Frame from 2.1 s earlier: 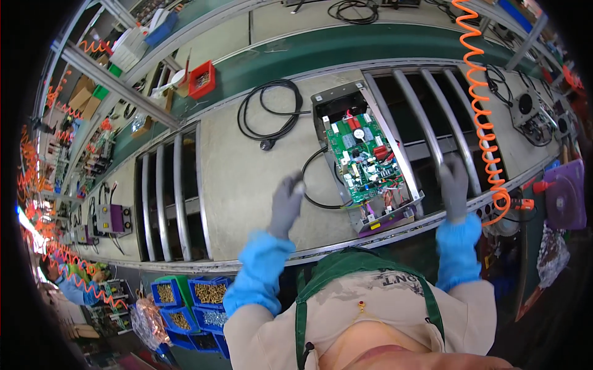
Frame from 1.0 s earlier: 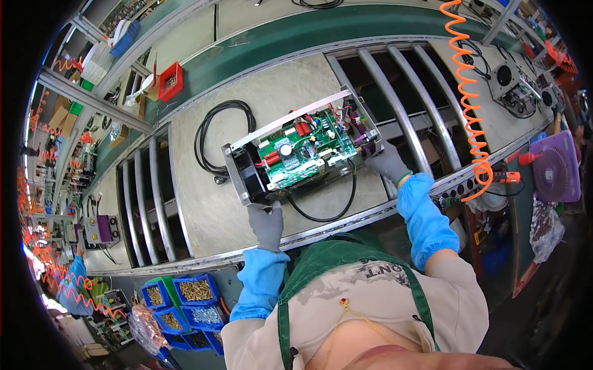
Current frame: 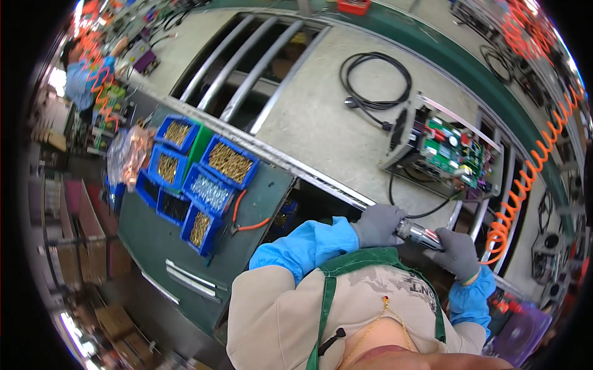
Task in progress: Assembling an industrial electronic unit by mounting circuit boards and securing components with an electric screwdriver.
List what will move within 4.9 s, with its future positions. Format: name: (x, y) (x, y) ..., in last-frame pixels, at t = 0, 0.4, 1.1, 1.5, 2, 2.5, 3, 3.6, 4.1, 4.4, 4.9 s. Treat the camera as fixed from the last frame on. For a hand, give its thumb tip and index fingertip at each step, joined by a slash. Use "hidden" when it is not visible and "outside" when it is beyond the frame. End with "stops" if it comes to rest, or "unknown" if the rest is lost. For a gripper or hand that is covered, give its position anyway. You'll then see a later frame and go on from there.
silver power screwdriver with orange coiled hose: (422, 236) (370, 219) (360, 218) (349, 216) (352, 221) (347, 223) (344, 215) (417, 233) (471, 288) (467, 282) (445, 276)
silver metal support strip: (193, 285) (193, 285) (193, 285) (193, 285) (193, 285) (193, 285) (186, 277) (216, 182) (460, 168) (454, 160) (454, 161)
brass screw: hidden hidden (263, 160) (296, 164) (295, 172) (292, 168) (289, 164) (386, 150) (494, 209) (488, 209) (457, 195)
left hand: (398, 241)/(401, 221) (327, 195)/(327, 181) (260, 156)/(263, 150) (280, 154)/(295, 156) (292, 162)/(302, 164) (252, 193)/(266, 195) (201, 271)/(198, 277) (220, 198)/(219, 186) (462, 176)/(472, 174) (454, 164)/(463, 160) (448, 164)/(458, 158)
right hand: (431, 256)/(438, 238) (386, 232)/(367, 222) (368, 244)/(360, 204) (353, 248)/(348, 196) (358, 249)/(348, 208) (353, 240)/(341, 220) (352, 232)/(346, 217) (421, 264)/(410, 231) (463, 313)/(464, 283) (465, 307)/(461, 279) (440, 302)/(438, 273)

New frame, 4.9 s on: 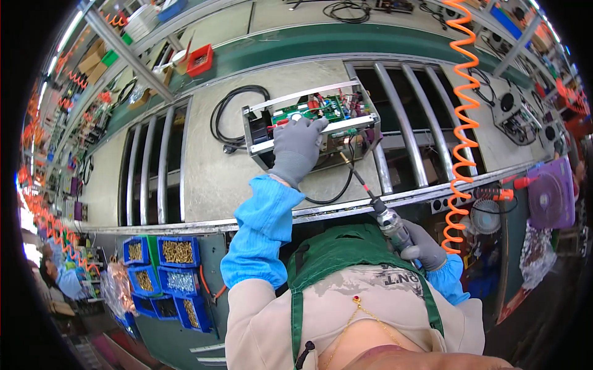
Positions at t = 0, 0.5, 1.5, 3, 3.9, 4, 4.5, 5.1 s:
silver power screwdriver with orange coiled hose: (393, 228) (379, 232) (364, 214) (361, 212) (359, 214) (358, 215) (358, 211) (357, 210)
brass screw: (344, 155) (331, 160) (329, 138) hidden (328, 138) stops
left hand: (318, 137)/(324, 125) (319, 136)/(324, 123) (319, 137)/(330, 122) (187, 279)/(181, 278) (167, 259)/(164, 259) (183, 214)/(178, 207) (318, 122)/(330, 101) (321, 122)/(334, 110)
right hand: (403, 256)/(386, 231) (388, 259)/(372, 235) (360, 237)/(359, 214) (378, 219)/(361, 204) (369, 225)/(360, 196) (367, 226)/(359, 194) (366, 228)/(356, 195) (367, 227)/(353, 196)

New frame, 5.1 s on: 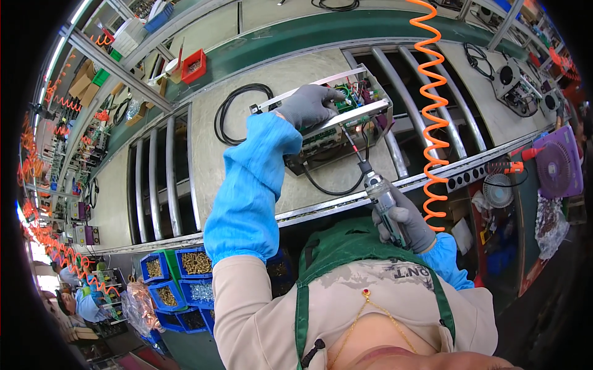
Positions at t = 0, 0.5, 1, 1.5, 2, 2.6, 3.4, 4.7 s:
silver power screwdriver with orange coiled hose: (382, 197) (379, 197) (377, 197) (374, 199) (373, 198) (374, 196) (323, 228) (321, 229)
left hand: (332, 112)/(342, 99) (330, 128)/(342, 109) (330, 127)/(340, 111) (329, 128)/(340, 111) (268, 119)/(280, 121) (276, 123)/(284, 122) (195, 257)/(191, 257) (250, 201)/(247, 188)
right hand: (395, 213)/(374, 183) (390, 217)/(381, 178) (382, 221)/(379, 178) (378, 221)/(376, 179) (378, 219)/(378, 177) (376, 216)/(380, 176) (339, 238)/(327, 227) (336, 251)/(315, 212)

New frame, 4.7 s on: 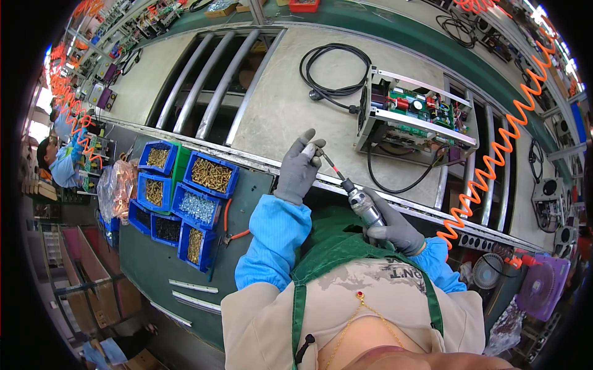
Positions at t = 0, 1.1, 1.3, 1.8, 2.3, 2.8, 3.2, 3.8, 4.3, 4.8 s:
silver power screwdriver with orange coiled hose: (366, 209) (373, 218) (368, 218) (362, 211) (386, 217) (399, 212) (386, 212) (379, 202) stops
brass screw: (321, 152) (318, 166) (314, 165) (301, 155) (338, 144) (395, 128) (394, 127) stops
left hand: (310, 145)/(311, 132) (321, 161)/(321, 138) (318, 163)/(314, 140) (208, 196)/(206, 195) (191, 201)/(187, 200) (336, 101)/(340, 90) (392, 104)/(394, 101) (390, 109)/(395, 107) (389, 108)/(392, 108) (384, 115)/(391, 110)
right hand: (373, 236)/(364, 191) (382, 243)/(368, 199) (380, 241)/(363, 200) (372, 234)/(355, 194) (394, 247)/(382, 199) (397, 233)/(402, 194) (380, 233)/(389, 195) (375, 219)/(386, 187) (379, 218)/(386, 187) (373, 221)/(392, 188)

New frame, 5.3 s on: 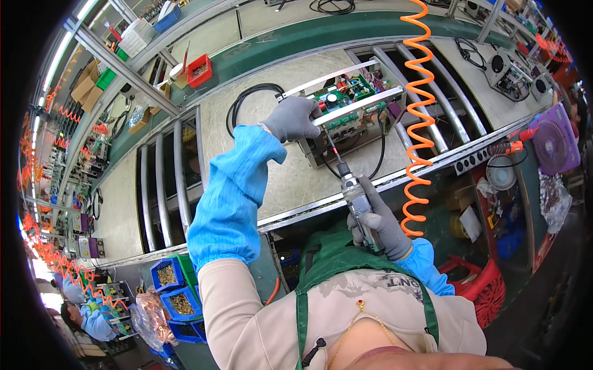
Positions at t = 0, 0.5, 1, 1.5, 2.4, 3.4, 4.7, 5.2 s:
silver power screwdriver with orange coiled hose: (357, 199) (354, 198) (358, 199) (355, 200) (365, 214) (358, 199) stops
left hand: (315, 130)/(313, 119) (315, 132)/(315, 119) (318, 131)/(316, 119) (318, 133)/(314, 121) (349, 203)/(371, 198) (316, 129)/(313, 123) (317, 129)/(316, 122) (316, 130)/(314, 118)
right hand: (359, 223)/(360, 179) (357, 224)/(357, 179) (361, 223)/(360, 178) (359, 224)/(358, 179) (379, 231)/(366, 235) (362, 220)/(356, 187) (358, 219)/(360, 226) (353, 224)/(362, 180)

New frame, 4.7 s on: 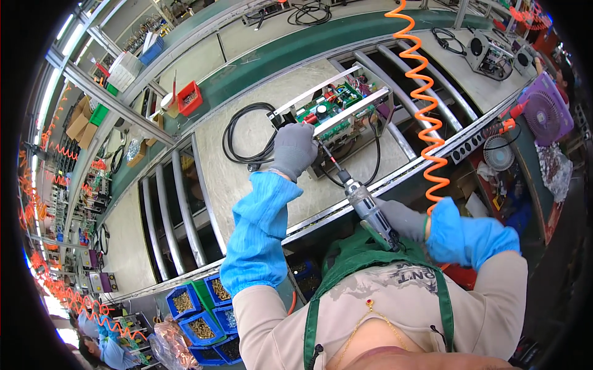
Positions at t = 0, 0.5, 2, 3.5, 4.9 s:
silver power screwdriver with orange coiled hose: (365, 205) (362, 202) (372, 193) (451, 145) (372, 142)
left hand: (311, 141)/(310, 133) (311, 141)/(308, 130) (309, 121)/(309, 123) (444, 184)/(434, 175) (241, 347)/(233, 350)
right hand: (364, 221)/(367, 229) (360, 227)/(362, 183) (378, 222)/(368, 179) (460, 129)/(497, 91) (363, 162)/(360, 146)

